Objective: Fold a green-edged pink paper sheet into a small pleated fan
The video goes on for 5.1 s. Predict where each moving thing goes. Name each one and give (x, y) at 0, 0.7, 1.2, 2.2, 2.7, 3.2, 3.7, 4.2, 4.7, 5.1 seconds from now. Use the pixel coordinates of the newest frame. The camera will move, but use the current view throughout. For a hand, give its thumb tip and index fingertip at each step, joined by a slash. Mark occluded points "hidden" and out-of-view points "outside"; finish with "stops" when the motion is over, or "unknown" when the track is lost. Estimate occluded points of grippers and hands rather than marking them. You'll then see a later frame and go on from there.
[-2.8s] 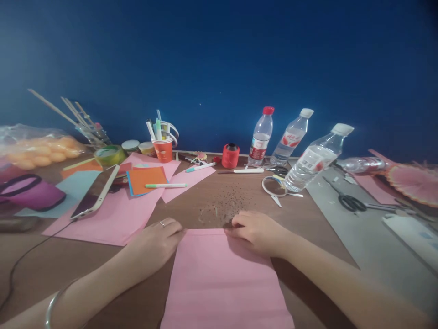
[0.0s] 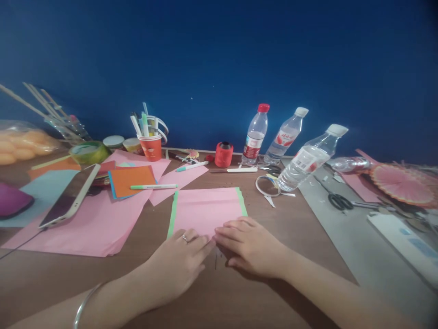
left hand: (203, 265)/(215, 243) (163, 268)/(178, 252) (181, 244)/(188, 250) (180, 255)/(191, 248) (190, 246)/(192, 246) (194, 225)/(197, 230) (192, 221)/(197, 226) (189, 217)/(196, 224) (186, 228)/(195, 232) (177, 230)/(189, 235)
right hand: (232, 258)/(218, 236) (263, 252)/(248, 236) (245, 236)/(239, 237) (252, 246)/(247, 240) (235, 237)/(232, 239) (225, 224)/(233, 230) (224, 217)/(229, 221) stops

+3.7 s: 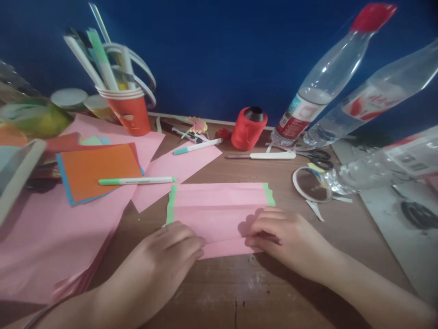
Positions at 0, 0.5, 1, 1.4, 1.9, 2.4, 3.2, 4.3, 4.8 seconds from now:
left hand: (196, 246)/(204, 251) (191, 240)/(204, 250) (187, 253)/(201, 255) (173, 257)/(192, 256) (192, 268)/(205, 248) (209, 294)/(210, 256) (209, 299)/(214, 258) (199, 293)/(216, 255) (187, 303)/(207, 257)
right hand: (248, 238)/(254, 243) (250, 235)/(260, 245) (249, 234)/(256, 243) (249, 234)/(257, 244) (250, 243)/(235, 240) (255, 240)/(237, 244) (254, 244)/(228, 242) outside/(225, 264) outside/(247, 252)

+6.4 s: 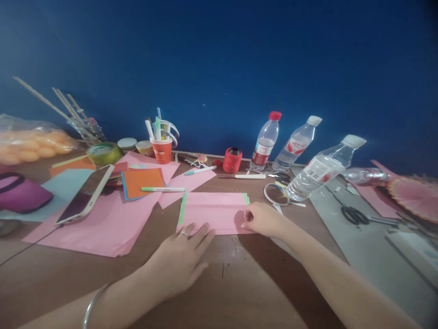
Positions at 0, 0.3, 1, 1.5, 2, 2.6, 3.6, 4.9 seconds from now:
left hand: (201, 258)/(213, 233) (212, 257)/(221, 236) (218, 259)/(226, 234) (217, 259)/(226, 233) (216, 259)/(226, 233) (175, 254)/(182, 231) (194, 223)/(194, 227) (201, 245)/(206, 249)
right hand: (245, 225)/(250, 226) (245, 225)/(245, 222) (227, 235)/(230, 223) (241, 226)/(242, 220) (261, 222)/(253, 219) (239, 264)/(229, 226) (241, 219)/(241, 223) (236, 244)/(240, 243)

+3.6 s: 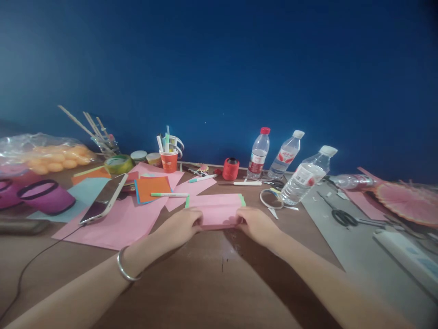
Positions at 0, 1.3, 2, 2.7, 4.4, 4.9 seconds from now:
left hand: (197, 223)/(197, 226) (204, 243)/(208, 247) (205, 227)/(214, 235) (191, 243)/(210, 241) unknown
right hand: (239, 220)/(239, 223) (234, 242)/(238, 241) (235, 228)/(236, 235) (236, 226)/(244, 234) (249, 231)/(253, 234) (254, 231)/(260, 235)

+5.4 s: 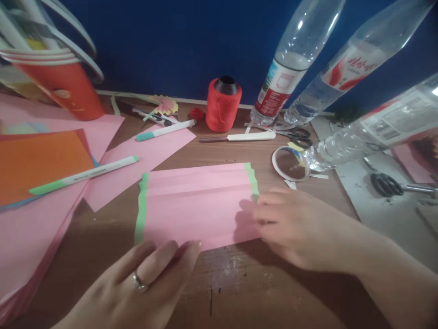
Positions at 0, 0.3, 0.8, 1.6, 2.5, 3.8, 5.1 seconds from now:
green-edged pink paper sheet: (198, 207) (200, 205) (201, 210) (204, 208) (202, 210) (210, 275) (218, 316)
left hand: (170, 281)/(194, 264) (168, 284)/(194, 264) (131, 313)/(150, 272) (157, 278)/(179, 258) (153, 283)/(186, 252) (164, 272)/(175, 277) (155, 274)/(169, 274)
right hand: (259, 235)/(267, 243) (223, 304)/(194, 256) (228, 303)/(192, 255) (226, 298)/(197, 250) (251, 255)/(252, 241) (248, 262)/(244, 262) (239, 248)/(245, 247)

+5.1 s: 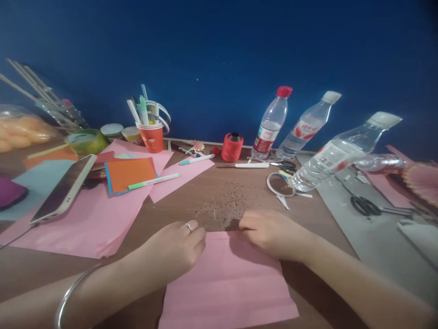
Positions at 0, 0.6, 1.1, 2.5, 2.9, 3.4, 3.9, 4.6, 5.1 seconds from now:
green-edged pink paper sheet: (228, 277) (228, 279) (230, 281) (227, 276) (224, 281) (220, 210) (219, 222) stops
left hand: (189, 241)/(196, 246) (190, 239)/(209, 236) unknown
right hand: (243, 233)/(248, 238) (236, 238)/(223, 236) (238, 236)/(223, 235) (252, 229)/(258, 232) (256, 236)/(250, 236) (264, 234)/(260, 239) (239, 245)/(244, 251) (242, 239)/(255, 243) (243, 238)/(255, 241)

